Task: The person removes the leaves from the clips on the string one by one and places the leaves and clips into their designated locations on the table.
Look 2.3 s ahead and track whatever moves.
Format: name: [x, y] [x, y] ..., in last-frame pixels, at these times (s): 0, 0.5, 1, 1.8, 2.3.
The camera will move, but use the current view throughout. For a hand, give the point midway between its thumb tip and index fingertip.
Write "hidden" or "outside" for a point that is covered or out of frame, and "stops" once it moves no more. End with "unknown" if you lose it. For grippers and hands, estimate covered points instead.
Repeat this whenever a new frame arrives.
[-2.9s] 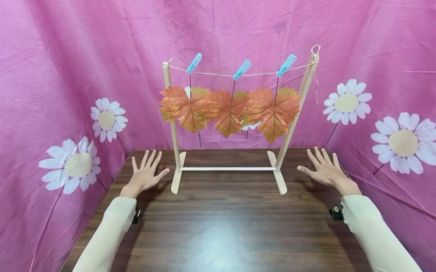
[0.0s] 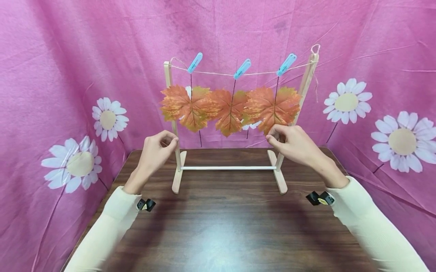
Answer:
left hand: [180, 140] [184, 132] [188, 119] [192, 93] [191, 77]
right hand: [273, 140] [260, 132] [242, 118] [222, 86] [208, 57]

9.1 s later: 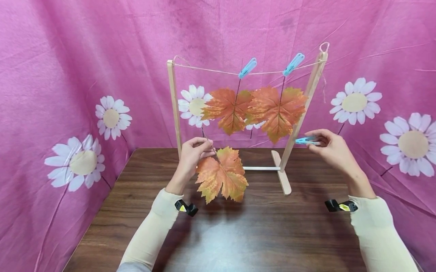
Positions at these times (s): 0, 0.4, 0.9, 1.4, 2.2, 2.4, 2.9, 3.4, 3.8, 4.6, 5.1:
orange maple leaf: [222, 175] [222, 176] [224, 182] [226, 189] [225, 196] [225, 197] [224, 200] stops
light blue clothespin: [304, 141] [308, 146] [307, 153] [306, 159] [305, 169] [305, 170] [303, 170] [304, 172] stops
left hand: [215, 142] [215, 145] [216, 152] [215, 161] [212, 176] [209, 177] [207, 182] [208, 184] [209, 185] [207, 180] [212, 174]
right hand: [315, 140] [317, 147] [314, 155] [313, 162] [313, 171] [313, 172] [312, 172] [312, 173] [312, 173] [314, 164] [310, 153]

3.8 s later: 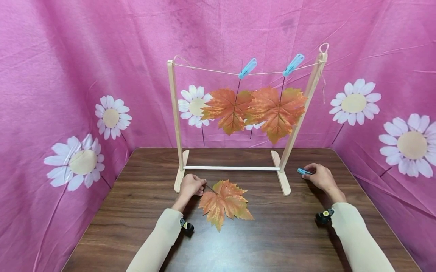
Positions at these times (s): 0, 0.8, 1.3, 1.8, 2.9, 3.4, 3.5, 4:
left hand: [208, 185] [207, 180] [212, 174] [215, 163] [228, 140] [233, 125] [235, 122] [239, 102]
right hand: [311, 174] [314, 164] [309, 154] [304, 145] [282, 124] [274, 108] [272, 105] [264, 83]

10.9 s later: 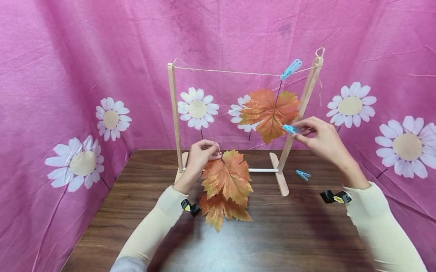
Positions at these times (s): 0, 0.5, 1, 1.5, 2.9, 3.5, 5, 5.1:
orange maple leaf: [227, 176] [227, 184] [228, 192] [227, 198] [227, 205] stops
light blue clothespin: [290, 129] [294, 139] [296, 149] [297, 161] [298, 180] stops
left hand: [223, 146] [222, 155] [222, 164] [222, 170] [222, 183] [221, 181] [212, 160] [212, 158]
right hand: [300, 132] [304, 141] [304, 151] [306, 164] [306, 183] [305, 186] [300, 163] [300, 161]

